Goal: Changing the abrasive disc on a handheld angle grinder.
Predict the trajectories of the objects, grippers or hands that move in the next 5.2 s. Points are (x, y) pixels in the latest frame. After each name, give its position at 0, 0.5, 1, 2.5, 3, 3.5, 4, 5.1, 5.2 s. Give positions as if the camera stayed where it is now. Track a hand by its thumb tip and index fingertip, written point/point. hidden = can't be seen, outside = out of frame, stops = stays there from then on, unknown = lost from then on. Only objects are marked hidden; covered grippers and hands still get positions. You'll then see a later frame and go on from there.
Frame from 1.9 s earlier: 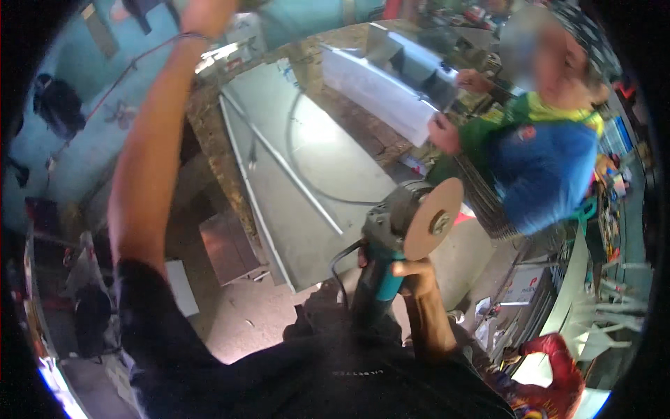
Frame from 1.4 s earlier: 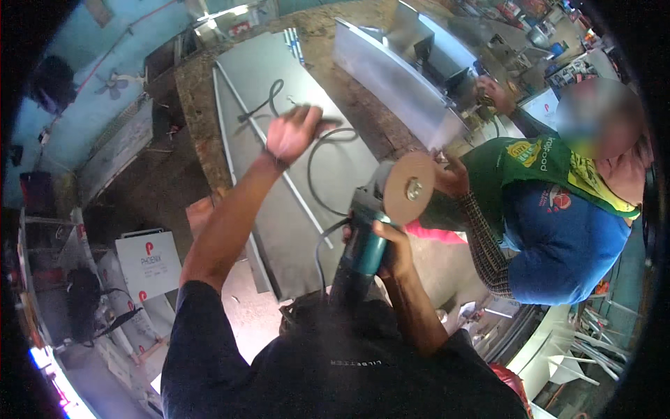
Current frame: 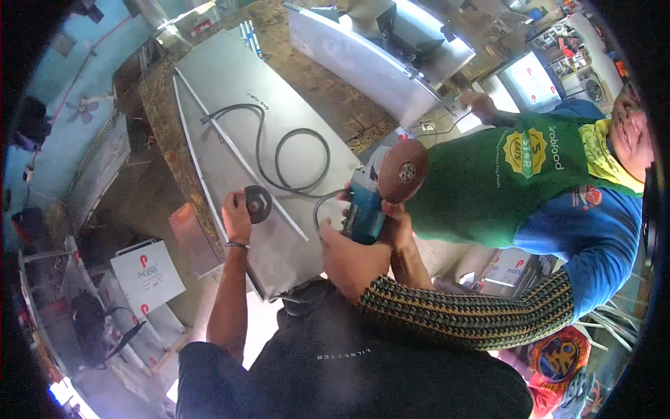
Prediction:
teal angle grinder with reddish sanding disc: (368, 199) (409, 141) (516, 149) stops
small black abrasive disc: (255, 204) (260, 195) (241, 193) (237, 195) (234, 188) (244, 176) (247, 176) (256, 178) (257, 177)
left hand: (241, 188)/(243, 197) (231, 176)/(249, 180) (215, 180)/(232, 180) (208, 187)/(221, 184) (208, 175)/(221, 177) (216, 161)/(231, 163) (222, 161)/(238, 162) (233, 164)/(248, 163) (235, 163)/(250, 163)
right hand: (387, 206)/(351, 187) (404, 155)/(402, 153) (431, 154)/(422, 150) (313, 108)/(313, 95) (369, 104)/(372, 100) (380, 143)/(382, 139) (382, 178)/(378, 177) (392, 205)/(392, 200) (391, 207)/(391, 202)

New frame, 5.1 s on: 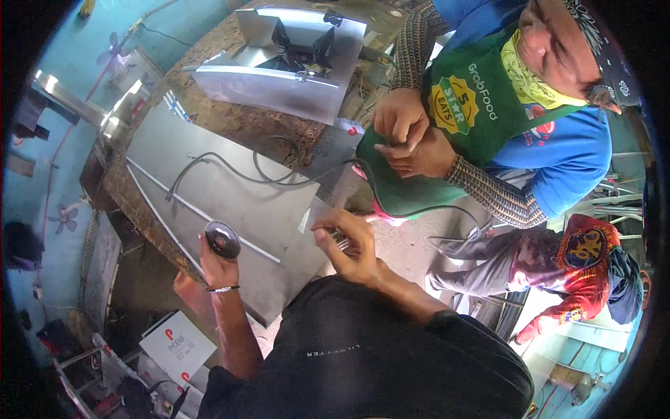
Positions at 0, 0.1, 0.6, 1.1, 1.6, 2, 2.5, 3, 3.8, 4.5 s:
right hand: (319, 233)/(317, 228) (319, 235)/(317, 230) (315, 239)/(314, 234) (313, 242)/(311, 237) (313, 241)/(311, 236) (314, 245)/(313, 239) (315, 253)/(314, 248) (313, 255)/(312, 249) (310, 246)/(308, 240) (310, 244)/(309, 239)

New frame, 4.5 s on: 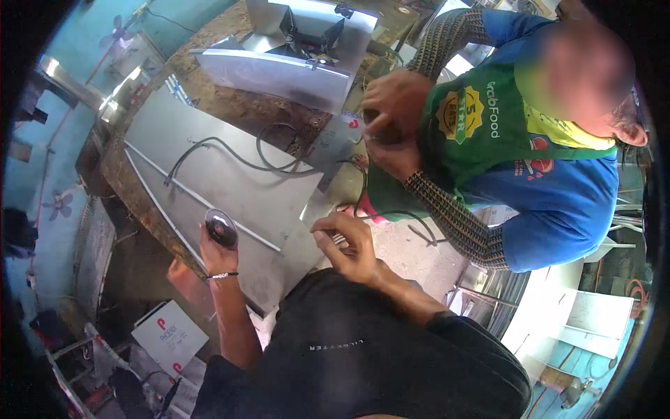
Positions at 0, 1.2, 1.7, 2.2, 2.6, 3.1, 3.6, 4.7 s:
small black abrasive disc: (221, 227) (224, 232) (222, 222) (223, 225) (251, 225) (355, 276) (419, 280) (448, 200)
left hand: (200, 223)/(211, 219) (201, 231)/(212, 219) (198, 233)/(210, 218) (201, 234)/(214, 221) (223, 223)/(237, 215) (339, 261)/(345, 264) (376, 274)/(376, 273) (390, 131)/(376, 121)
right hand: (318, 235)/(316, 230) (319, 242)/(320, 235) (325, 238)/(328, 232) (310, 242)/(310, 235) (315, 252)/(319, 245) (359, 285)/(358, 274) (421, 284)/(422, 281) (450, 196)/(450, 199)

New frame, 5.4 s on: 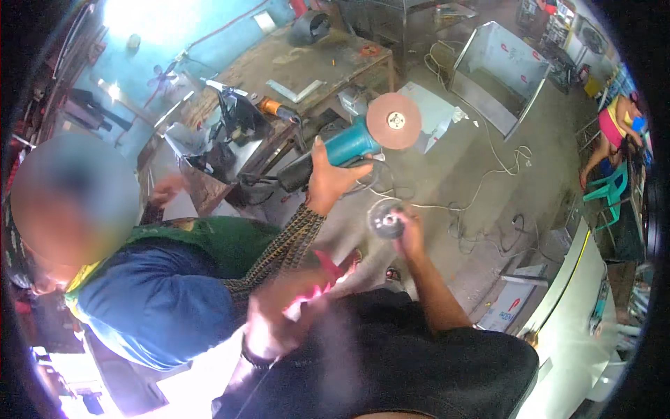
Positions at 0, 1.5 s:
teal angle grinder with reddish sanding disc: (348, 145) (328, 101)
small black abrasive disc: (387, 219) (404, 136)
left hand: (349, 149)/(337, 133) (304, 68)/(311, 101)
right hand: (394, 211)/(394, 201) (398, 118)/(378, 116)

